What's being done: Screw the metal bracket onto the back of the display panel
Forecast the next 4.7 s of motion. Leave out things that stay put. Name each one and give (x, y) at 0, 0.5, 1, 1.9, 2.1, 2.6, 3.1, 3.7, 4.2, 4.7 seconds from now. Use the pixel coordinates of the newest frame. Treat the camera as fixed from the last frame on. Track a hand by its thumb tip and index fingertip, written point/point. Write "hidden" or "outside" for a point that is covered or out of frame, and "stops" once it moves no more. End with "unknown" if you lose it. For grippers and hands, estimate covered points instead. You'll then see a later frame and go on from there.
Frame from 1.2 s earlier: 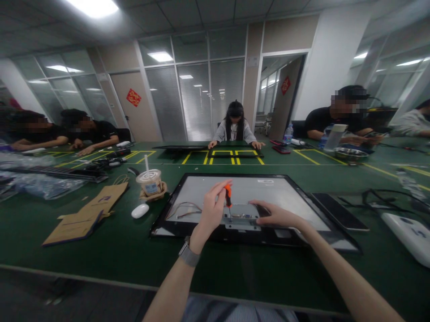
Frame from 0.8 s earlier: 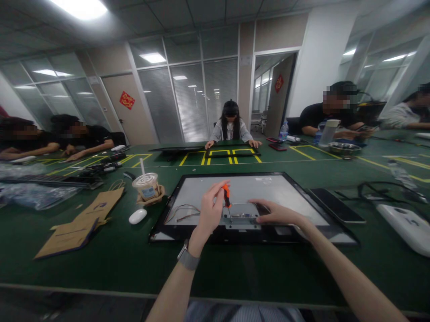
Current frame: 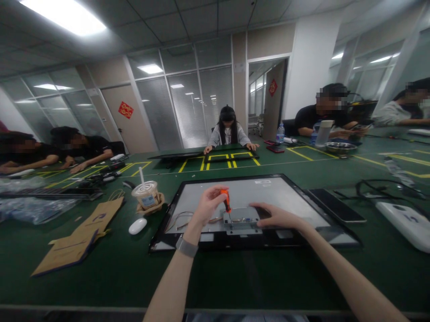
left hand: (227, 194)/(228, 189) (221, 191)/(223, 186) (221, 190)/(224, 185) (222, 191)/(226, 188) (218, 189)/(225, 186) (218, 190)/(225, 184) (220, 191)/(225, 185) (226, 195)/(228, 188) (226, 195)/(227, 191) (220, 191)/(226, 187)

